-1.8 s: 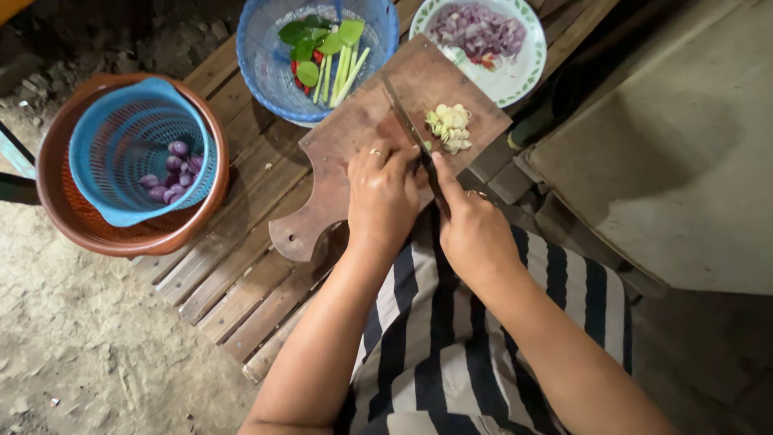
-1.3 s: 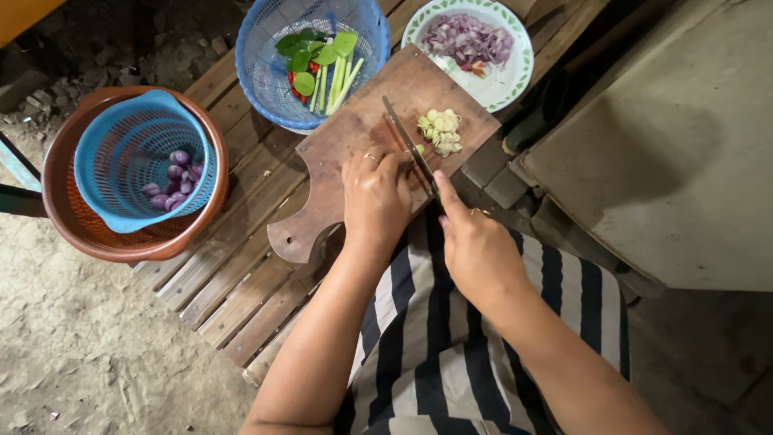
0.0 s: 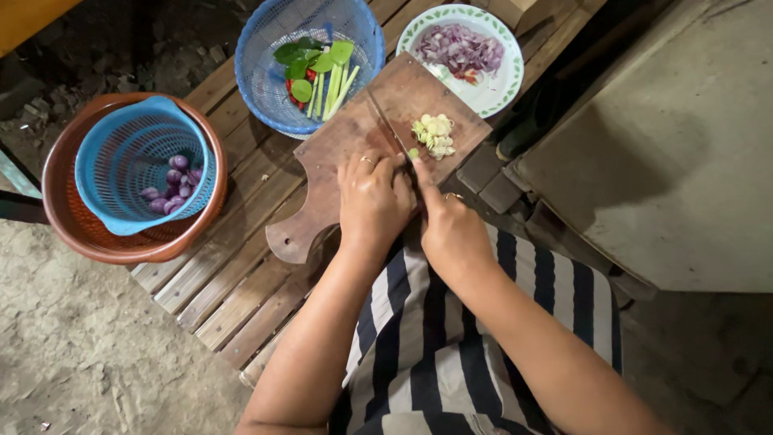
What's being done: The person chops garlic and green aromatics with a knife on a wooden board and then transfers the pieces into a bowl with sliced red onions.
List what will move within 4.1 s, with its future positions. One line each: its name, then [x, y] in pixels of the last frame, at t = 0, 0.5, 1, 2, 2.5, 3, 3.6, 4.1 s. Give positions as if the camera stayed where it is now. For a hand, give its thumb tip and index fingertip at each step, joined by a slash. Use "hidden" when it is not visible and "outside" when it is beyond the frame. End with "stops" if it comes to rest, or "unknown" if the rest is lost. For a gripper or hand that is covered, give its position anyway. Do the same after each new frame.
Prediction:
kitchen knife with green and black handle: [400, 146] [412, 163] [400, 145] [409, 159] [408, 168] [417, 162] [419, 168] [409, 148]
pale green stalk piece: hidden hidden hidden hidden [385, 157] [406, 163] hidden hidden
left hand: [398, 176]/[399, 161] [394, 179]/[398, 162] [393, 180]/[397, 163] [390, 178]/[395, 158] [379, 178]/[379, 150] [395, 181]/[402, 157] [395, 181]/[402, 156] [394, 178]/[396, 161]
right hand: [430, 215]/[420, 158] [440, 220]/[435, 171] [429, 202]/[420, 151] [434, 213]/[431, 164] [439, 223]/[434, 177] [448, 221]/[444, 174] [448, 236]/[444, 186] [436, 205]/[432, 158]

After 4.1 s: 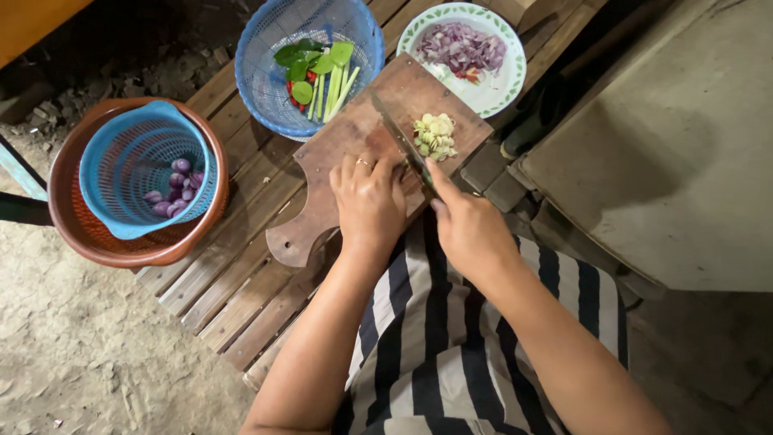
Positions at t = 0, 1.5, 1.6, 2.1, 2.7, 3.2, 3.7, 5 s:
right hand: [436, 206]/[432, 158] [436, 230]/[426, 169] [433, 226]/[421, 165] [436, 224]/[432, 173] [441, 232]/[431, 177] [436, 223]/[430, 172] [432, 228]/[418, 166] [432, 203]/[428, 154]

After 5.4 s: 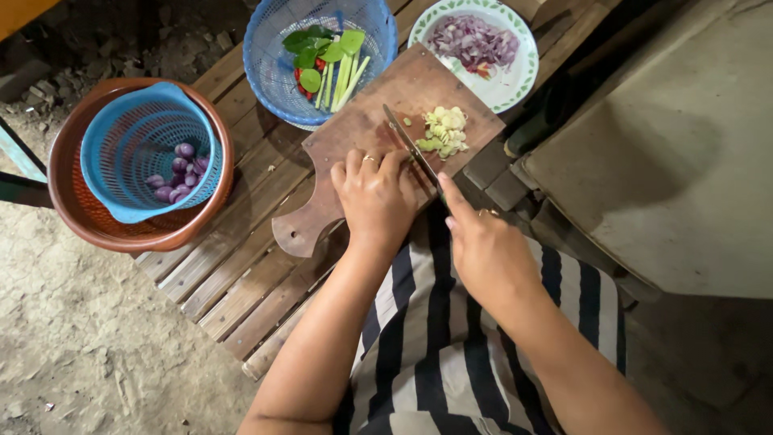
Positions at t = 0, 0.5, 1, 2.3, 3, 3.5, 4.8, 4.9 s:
kitchen knife with green and black handle: [419, 160] [409, 140] [420, 162] [423, 136] [432, 132] [424, 156] [411, 146] [409, 140]
left hand: [400, 174]/[403, 156] [405, 171]/[404, 157] [401, 171]/[400, 158] [395, 173]/[397, 150] [426, 180]/[429, 158] [393, 165]/[387, 136] [407, 170]/[407, 158] [407, 171]/[408, 158]
right hand: [450, 224]/[444, 175] [433, 199]/[429, 151] [450, 228]/[446, 177] [453, 195]/[446, 145] [453, 184]/[453, 138] [453, 207]/[448, 162] [444, 223]/[435, 159] [442, 211]/[431, 155]

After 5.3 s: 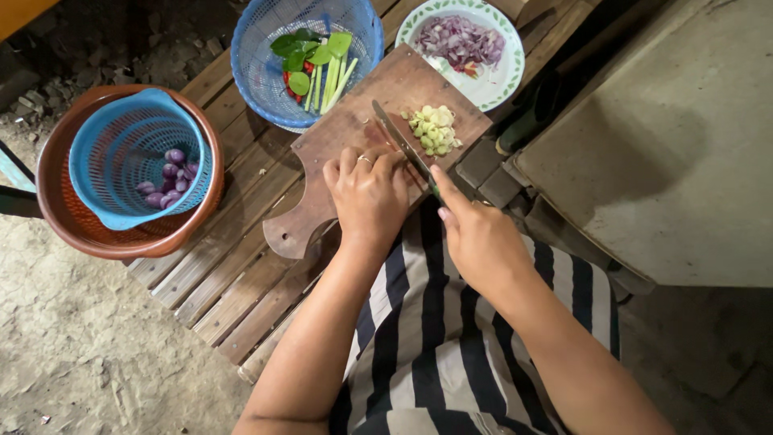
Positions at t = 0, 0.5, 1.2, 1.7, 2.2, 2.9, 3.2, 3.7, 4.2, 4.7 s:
kitchen knife with green and black handle: [411, 155] [401, 147] [413, 161] [398, 144] [412, 161] [412, 164] [399, 142] [409, 160] [398, 149] [409, 158]
right hand: [442, 214]/[436, 165] [435, 219]/[422, 160] [446, 223]/[439, 175] [433, 214]/[421, 157] [445, 221]/[439, 173] [446, 229]/[441, 182] [439, 217]/[424, 157] [440, 219]/[433, 170] [433, 225]/[420, 163] [438, 220]/[434, 170]

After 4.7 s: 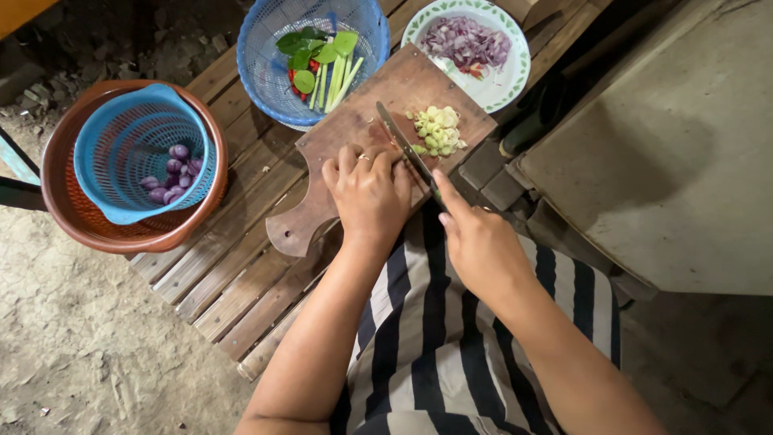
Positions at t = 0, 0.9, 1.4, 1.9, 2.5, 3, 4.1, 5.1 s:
kitchen knife with green and black handle: [413, 157] [408, 145] [412, 159] [402, 144] [412, 158] [398, 135] [405, 153] [415, 149]
right hand: [441, 219]/[438, 169] [436, 200]/[433, 151] [443, 222]/[438, 174] [427, 199]/[424, 150] [439, 216]/[435, 167] [429, 203]/[420, 147] [434, 221]/[429, 166] [439, 209]/[439, 157]

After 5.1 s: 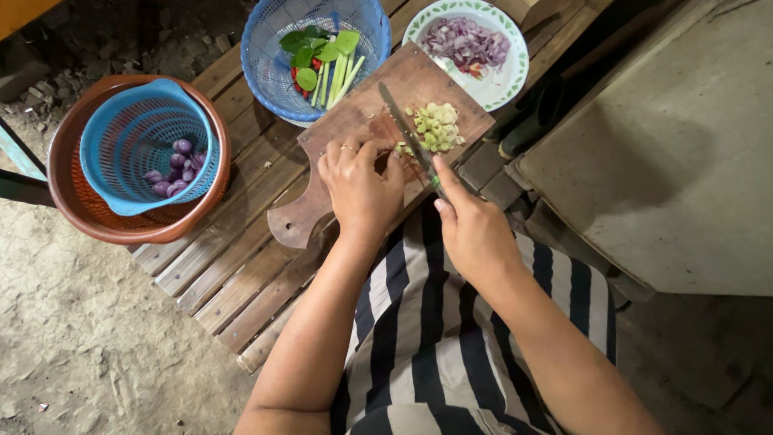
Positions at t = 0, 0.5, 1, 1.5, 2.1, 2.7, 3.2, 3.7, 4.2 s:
kitchen knife with green and black handle: [414, 144] [408, 151] [408, 151] [404, 149] [422, 127] [432, 152] [421, 154] [450, 135] [457, 139]
left hand: [394, 157]/[387, 147] [396, 155]/[387, 148] [394, 157]/[390, 150] [394, 156]/[391, 150] [396, 157]/[390, 148] [376, 156]/[367, 126] [381, 163]/[379, 136] [388, 167]/[389, 136] [446, 169]/[449, 141]
right hand: [437, 204]/[438, 152] [435, 209]/[433, 161] [435, 213]/[432, 162] [429, 215]/[427, 164] [441, 180]/[443, 137] [471, 198]/[459, 157] [463, 200]/[452, 158] [483, 187]/[490, 147] [488, 191]/[493, 150]

